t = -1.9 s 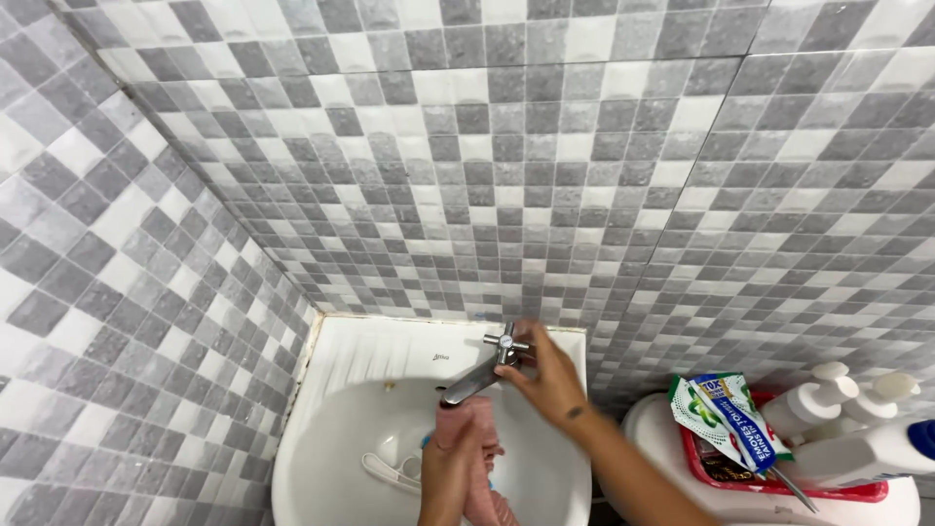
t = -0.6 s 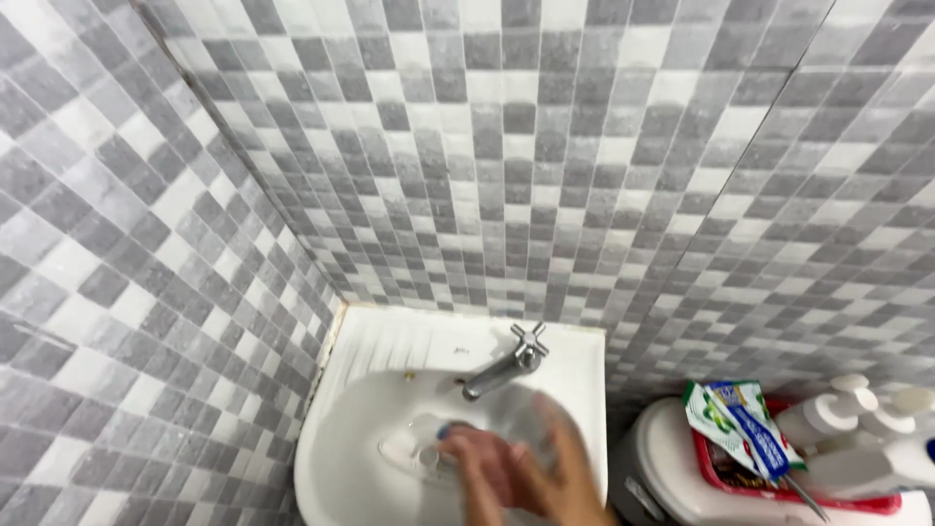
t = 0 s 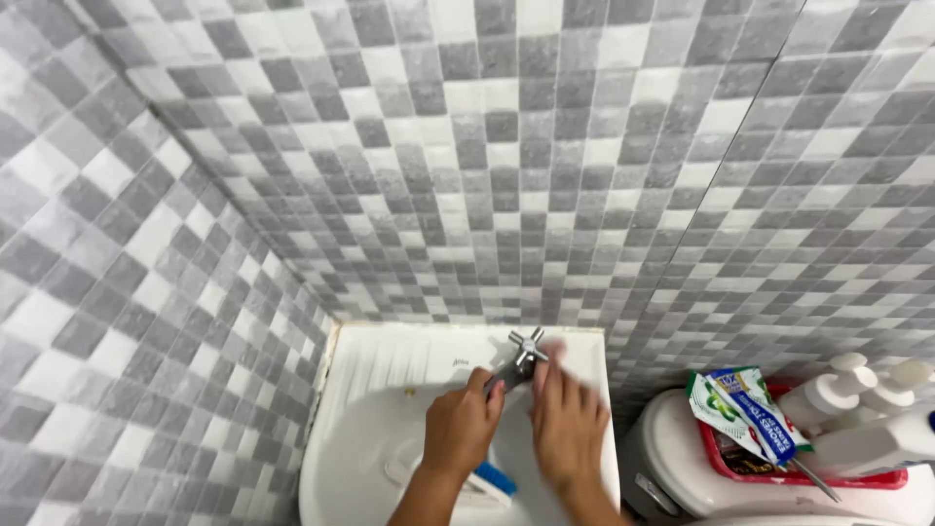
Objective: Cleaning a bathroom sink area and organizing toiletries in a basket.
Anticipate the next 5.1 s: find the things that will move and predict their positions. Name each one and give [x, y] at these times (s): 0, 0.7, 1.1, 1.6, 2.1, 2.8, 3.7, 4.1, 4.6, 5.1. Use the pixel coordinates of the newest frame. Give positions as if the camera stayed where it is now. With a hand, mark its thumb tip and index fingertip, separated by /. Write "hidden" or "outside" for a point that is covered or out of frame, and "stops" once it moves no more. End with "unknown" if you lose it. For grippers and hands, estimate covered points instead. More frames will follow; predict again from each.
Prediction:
pink cloth: [549, 365] outside [525, 406] [524, 397] [555, 392] [555, 471] [475, 471] [526, 435] [483, 447] [494, 436]
left hand: [502, 383]/[491, 384] [449, 428]/[438, 411] [465, 488]/[464, 468] [502, 378]/[506, 389] [504, 373]/[505, 389] [486, 419]/[506, 438] [483, 420]/[482, 402] [545, 399]/[552, 408] [495, 402]/[496, 399] [500, 399]/[503, 415]
right hand: [541, 399]/[553, 364] outside/[569, 486] [504, 364]/[525, 318] [526, 355]/[527, 336] [544, 359]/[521, 347] [572, 412]/[557, 423] [498, 432]/[485, 426] [590, 452]/[583, 431] [549, 439]/[530, 438] [519, 422]/[510, 421]

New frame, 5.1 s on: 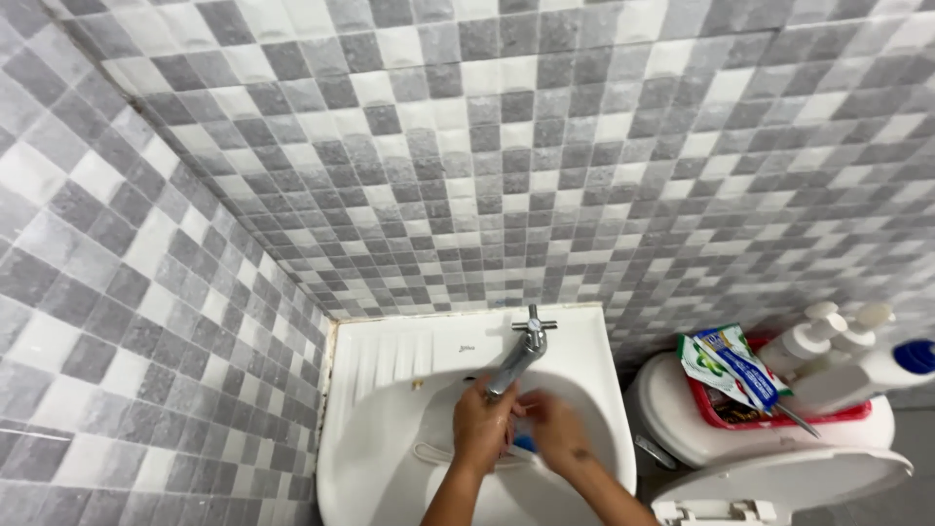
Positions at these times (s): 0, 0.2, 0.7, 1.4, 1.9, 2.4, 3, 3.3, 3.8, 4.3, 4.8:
pink cloth: [507, 421] [507, 414] [507, 396] [513, 400] [466, 441] [536, 460] [547, 466] [539, 453] [544, 451] [676, 452] [821, 489]
left hand: [510, 384]/[513, 399] [508, 393]/[507, 405] [511, 370]/[507, 398] [511, 371]/[515, 399] [456, 389]/[468, 381] [547, 441]/[543, 437] [525, 413]/[538, 456] [514, 412]/[529, 461] [517, 417]/[534, 463] [659, 422]/[683, 405] [710, 354]/[680, 364]
right hand: [528, 404]/[519, 404] [557, 351]/[541, 320] [539, 332]/[533, 327] [535, 317]/[537, 317] [542, 376]/[556, 354] [508, 420]/[491, 420] [535, 431]/[523, 436] [540, 430]/[534, 441] [550, 428]/[544, 445] [649, 467]/[647, 446] [804, 487]/[807, 466]

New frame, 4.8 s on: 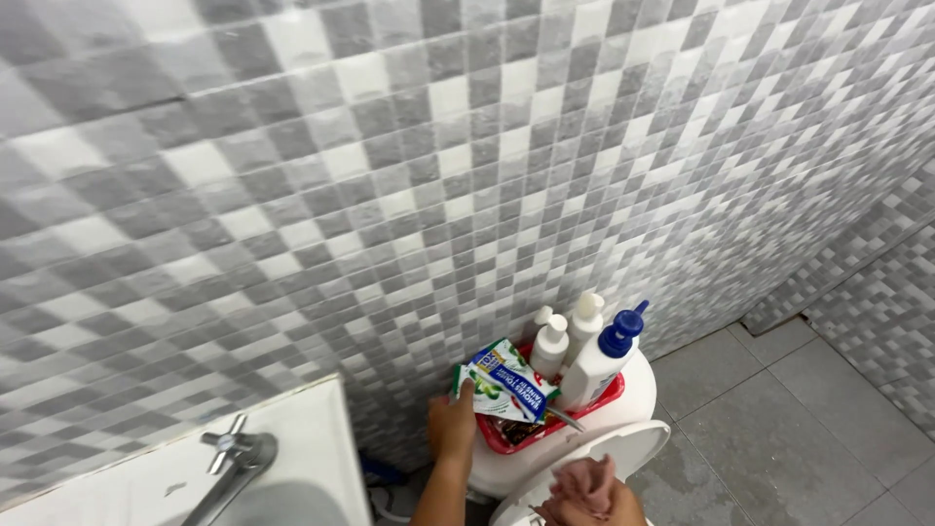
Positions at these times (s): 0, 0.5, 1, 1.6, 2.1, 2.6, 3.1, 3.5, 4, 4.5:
pink cloth: [581, 489] [520, 417] [601, 426] [712, 438] [673, 397] [678, 411] [606, 456] [618, 453] [613, 447] [592, 460]
blue and white detergent sachet: [508, 384] [505, 368] [514, 396] [528, 412] [532, 386] [520, 391] [582, 411] [592, 405] [592, 398] [575, 400]
green Ariel detergent sachet: hidden hidden hidden [514, 370] [514, 362] [514, 362] [514, 362] [514, 362] [490, 373] [508, 388]
left hand: [472, 382]/[455, 397] [499, 358]/[461, 369] [508, 375]/[503, 363] [523, 391]/[515, 358] [532, 397]/[503, 384] [535, 391]/[519, 393] [556, 420]/[564, 406] [549, 413]/[558, 389] [550, 370]/[550, 367] [560, 390]/[563, 390]
right hand: [566, 495]/[570, 467] [508, 434]/[518, 411] unknown

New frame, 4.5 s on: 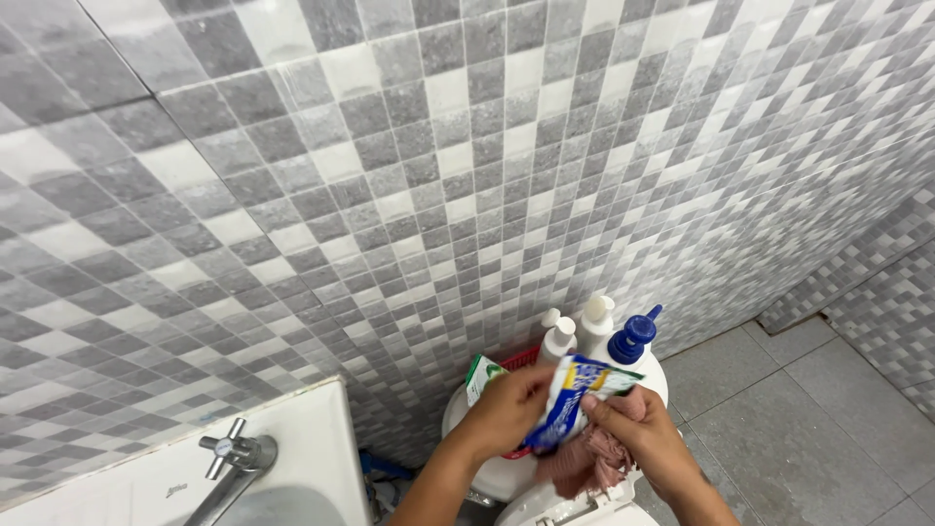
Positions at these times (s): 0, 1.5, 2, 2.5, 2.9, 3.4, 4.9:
pink cloth: [589, 460] [606, 462] [599, 461] [607, 455] [598, 454] [597, 450] [629, 426]
blue and white detergent sachet: [573, 397] [569, 411] [563, 410] [568, 415] [562, 413] [559, 410] [617, 381]
green Ariel detergent sachet: [482, 378] [482, 378] [482, 378] [482, 378] [482, 378] [482, 378] [505, 386]
left hand: [556, 387]/[561, 387] [501, 469]/[492, 441] [506, 467]/[502, 456] [493, 463]/[497, 452] [486, 461]/[491, 443] [500, 458]/[498, 447] [506, 424]/[504, 411]
right hand: [586, 402]/[584, 412] [582, 407]/[591, 424] [570, 401]/[578, 412] [571, 404]/[579, 415] [564, 404]/[564, 407] [568, 400]/[567, 405] [638, 379]/[632, 373]

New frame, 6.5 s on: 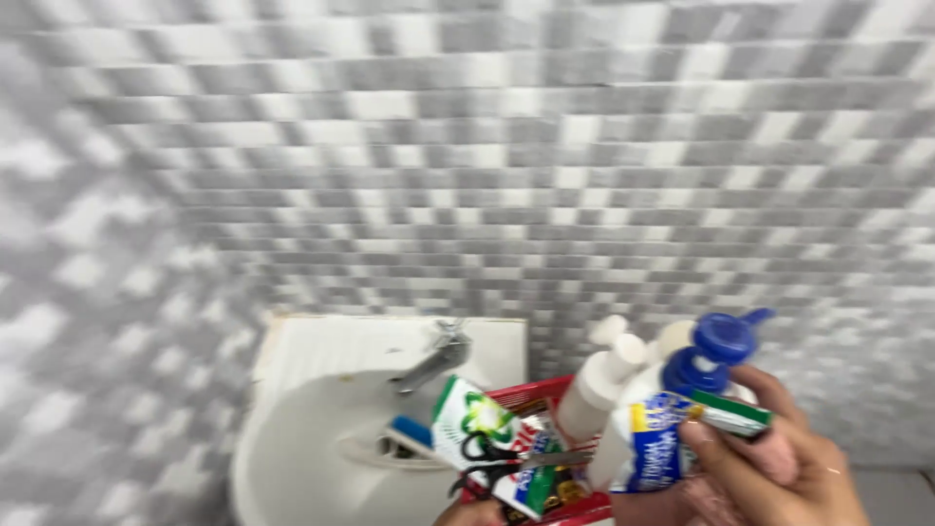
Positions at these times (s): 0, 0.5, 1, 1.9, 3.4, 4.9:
pink cloth: [709, 494] [290, 471] [278, 431] [294, 444] hidden hidden
blue and white detergent sachet: [675, 435] [242, 411] [249, 380] [263, 414] [300, 458] [302, 452]
green Ariel detergent sachet: [494, 438] [93, 507] [118, 452] [115, 370] stops
black-handled scissors: [508, 463] outside [135, 464] [146, 413] stops
red plastic basket: [558, 456] [228, 473] [231, 434] [245, 384] [231, 390] [282, 394]
large white bottle with blue pump: [665, 413] [293, 370] [277, 353] [264, 375] [223, 373] [75, 376]
small white pump bottle: [596, 392] [240, 380] [239, 364] [242, 332] hidden [277, 378]
translucent bottle with cream pump: [669, 351] hidden hidden hidden [194, 397] [194, 397]
right hand: [700, 440]/[706, 407] [257, 386]/[268, 370] [256, 368]/[263, 360] [284, 413]/[274, 397] [320, 458]/[311, 434] [315, 446]/[329, 446]

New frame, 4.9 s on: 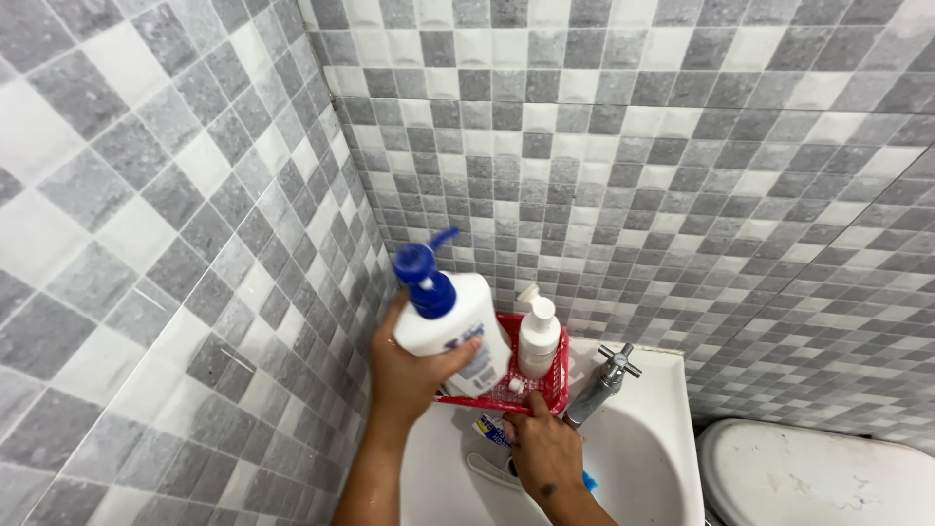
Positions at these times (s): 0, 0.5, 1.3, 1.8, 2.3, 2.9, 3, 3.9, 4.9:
blue and white detergent sachet: [491, 430] [493, 427] [492, 428] [495, 434] [491, 429] [491, 430] [489, 430] [497, 447] [608, 519]
green Ariel detergent sachet: [419, 331] [419, 331] [419, 331] [419, 331] [419, 331] [419, 331] [419, 331] [409, 347] [461, 450]
black-handled scissors: [420, 372] [420, 372] [420, 372] [420, 372] hidden hidden hidden [400, 355] [445, 464]
red plastic basket: [489, 373] [486, 363] [489, 364] [490, 367] [486, 366] [485, 368] [483, 367] [468, 379] [517, 484]
large white bottle with blue pump: [456, 333] [407, 306] [494, 292] [505, 313] [503, 331] [503, 331] [503, 331] [516, 340] [554, 422]
small white pump bottle: [538, 342] [538, 342] [538, 342] [538, 342] [538, 342] [538, 342] [538, 342] [561, 376] [608, 449]
translucent bottle with cream pump: [482, 365] [482, 365] [482, 365] [482, 365] [486, 386] [479, 390] [474, 392] [468, 397] [516, 506]
left hand: [478, 340]/[449, 292] [437, 313]/[391, 272] [491, 316]/[496, 259] [486, 350]/[481, 281] [458, 383]/[454, 358] [458, 340]/[404, 311] [436, 349]/[381, 333] [418, 364]/[397, 385] [455, 465]/[462, 464]
right hand: [505, 426]/[513, 427] [505, 427]/[510, 422] [510, 430]/[511, 423] [510, 434]/[508, 425] [504, 425]/[507, 421] [507, 427]/[507, 423] [507, 429]/[506, 421] [514, 451]/[506, 437] [610, 501]/[612, 508]

